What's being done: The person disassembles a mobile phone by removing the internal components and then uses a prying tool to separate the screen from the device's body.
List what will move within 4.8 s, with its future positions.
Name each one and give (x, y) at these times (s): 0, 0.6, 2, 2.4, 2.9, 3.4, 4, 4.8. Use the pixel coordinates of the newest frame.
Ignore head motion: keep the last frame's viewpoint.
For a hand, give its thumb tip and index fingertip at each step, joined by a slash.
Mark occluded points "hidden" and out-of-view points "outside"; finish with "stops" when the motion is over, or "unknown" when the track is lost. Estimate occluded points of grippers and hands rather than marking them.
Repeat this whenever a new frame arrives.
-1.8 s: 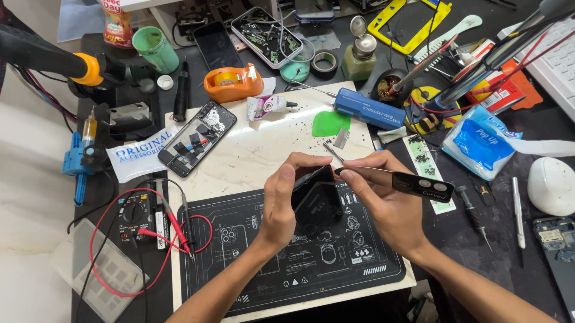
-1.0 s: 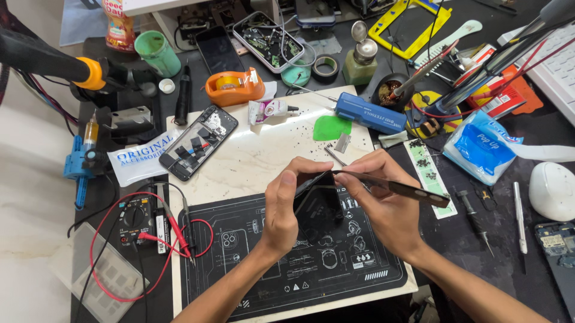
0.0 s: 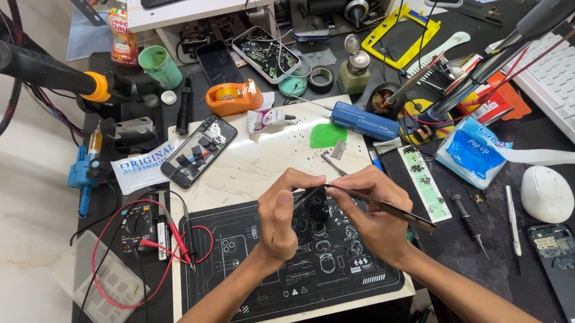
black smartphone with screen and exposed back: (311, 214) (310, 213) (297, 209) (304, 220) (304, 220) (300, 219) (292, 207) (298, 219)
flat metal prying tool with black label: (382, 206) (378, 207) (372, 200) (371, 184) (367, 191) (366, 208) (348, 200) (367, 189)
left hand: (285, 191)/(319, 185) (286, 187)/(316, 181) (258, 173)/(300, 172) (259, 167)/(306, 177) (260, 171)/(306, 180) (269, 190)/(304, 187) (257, 174)/(293, 176) (250, 164)/(296, 175)
right hand: (334, 194)/(338, 182) (330, 191)/(332, 177) (325, 188)/(324, 176) (327, 183)/(325, 175) (321, 187)/(320, 179) (319, 195)/(320, 186) (310, 191)/(308, 185) (321, 184)/(322, 177)

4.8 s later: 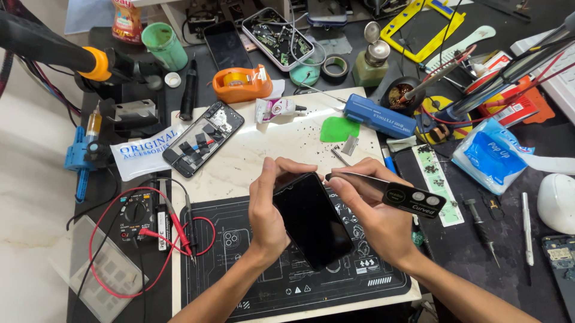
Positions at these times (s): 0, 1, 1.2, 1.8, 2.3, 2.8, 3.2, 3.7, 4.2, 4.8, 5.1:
black smartphone with screen and exposed back: (312, 221) (313, 219) (311, 214) (310, 215) (310, 212) (305, 209) (307, 211) stops
flat metal prying tool with black label: (386, 193) (383, 201) (379, 207) (379, 206) (374, 203) (374, 224) (395, 197) (373, 184) (373, 195) stops
left hand: (264, 159)/(312, 174) (267, 164)/(316, 178) (273, 175)/(314, 179) (278, 176)/(315, 181) (274, 171)/(312, 175) (265, 163)/(308, 170) (265, 162)/(305, 170) (268, 166)/(308, 171) (271, 169)/(310, 174) stops
right hand: (337, 184)/(339, 177) (334, 188)/(333, 179) (331, 189)/(333, 180) (332, 188)/(332, 181) (329, 188)/(328, 183) (335, 213)/(333, 208) (349, 195)/(350, 190) (328, 178)/(325, 167) (326, 181)/(325, 170) (328, 183)/(328, 178) (330, 184)/(329, 179)

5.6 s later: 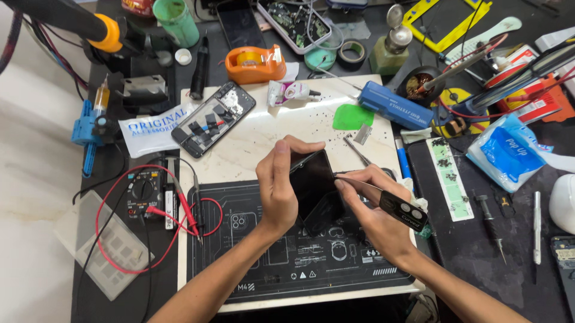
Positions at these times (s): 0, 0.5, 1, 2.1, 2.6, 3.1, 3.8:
black smartphone with screen and exposed back: (314, 191) (313, 192) (315, 193) (322, 197) (326, 195) (329, 196) (335, 198)
flat metal prying tool with black label: (382, 199) (381, 208) (380, 219) (382, 213) (384, 213) (385, 212) (387, 217)
left hand: (279, 143)/(317, 153) (274, 142)/(313, 153) (276, 142)/(315, 153) (310, 168)/(333, 155) (325, 182)/(329, 135) (289, 180)/(336, 153) (307, 161)/(334, 124)
right hand: (340, 186)/(339, 183) (344, 202)/(344, 196) (347, 215)/(346, 212) (354, 221)/(351, 212) (356, 223)/(353, 214) stops

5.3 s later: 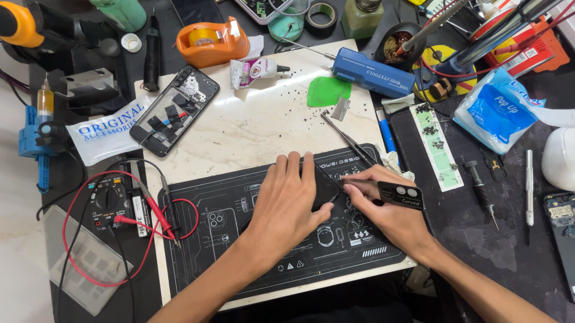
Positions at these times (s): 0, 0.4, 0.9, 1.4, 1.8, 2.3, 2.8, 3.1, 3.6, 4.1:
black smartphone with screen and exposed back: (296, 197) (294, 206) (295, 181) (276, 176) (279, 175) (294, 182) (293, 179) (291, 179) (296, 186) (304, 200)
flat metal prying tool with black label: (380, 190) (379, 192) (407, 191) (406, 191) (362, 255) (347, 263) (351, 267) (345, 269) (356, 259) (402, 184)
left hand: (328, 209)/(304, 156) (326, 213)/(304, 160) (308, 159)/(314, 138) (267, 127)/(315, 136) (261, 125)/(318, 131) (283, 139)/(329, 145) (280, 133)/(324, 140) (277, 131)/(323, 139) (318, 168)/(313, 129) (340, 213)/(327, 156)
right hand: (348, 190)/(345, 178) (347, 191)/(346, 180) (366, 181)/(364, 171) (368, 182)/(365, 171) (332, 243)/(320, 231) (323, 252)/(317, 242) (324, 254)/(311, 243) (324, 256)/(312, 248) (334, 259)/(326, 252) (364, 184)/(360, 179)

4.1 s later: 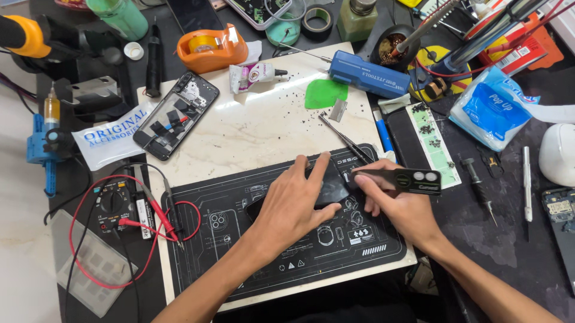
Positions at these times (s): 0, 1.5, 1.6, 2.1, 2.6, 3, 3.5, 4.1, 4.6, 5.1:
flat metal prying tool with black label: (396, 179) (374, 196) (373, 196) (373, 196) (375, 194) (376, 194) (374, 192) (370, 192) (370, 172) (376, 174)
left hand: (336, 209)/(323, 153) (337, 202)/(312, 160) (337, 202)/(312, 159) (336, 201)/(310, 159) (336, 201)/(309, 158) (336, 201)/(309, 157) (337, 200)/(310, 158) (335, 200)/(309, 158) (336, 201)/(311, 157) (335, 213)/(317, 163)
right hand: (360, 181)/(355, 176) (346, 184)/(346, 180) (346, 183)/(347, 179) (346, 184)/(346, 181) (345, 186)/(347, 183) (344, 186)/(347, 181) (345, 185)/(346, 181) (339, 181)/(343, 178) (337, 165)/(340, 166) (340, 171)/(338, 167)

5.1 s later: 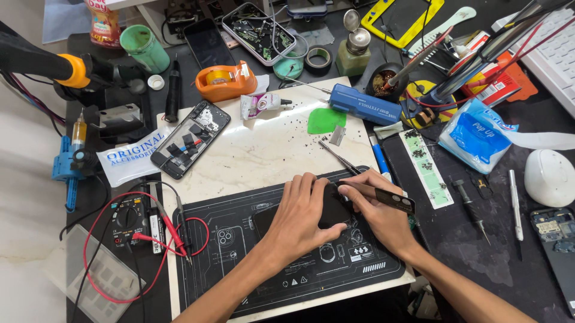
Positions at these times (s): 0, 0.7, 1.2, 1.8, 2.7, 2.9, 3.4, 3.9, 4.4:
flat metal prying tool with black label: (377, 195) (374, 191) (375, 197) (374, 198) (368, 199) (368, 202) (367, 199) (366, 194) (363, 189)

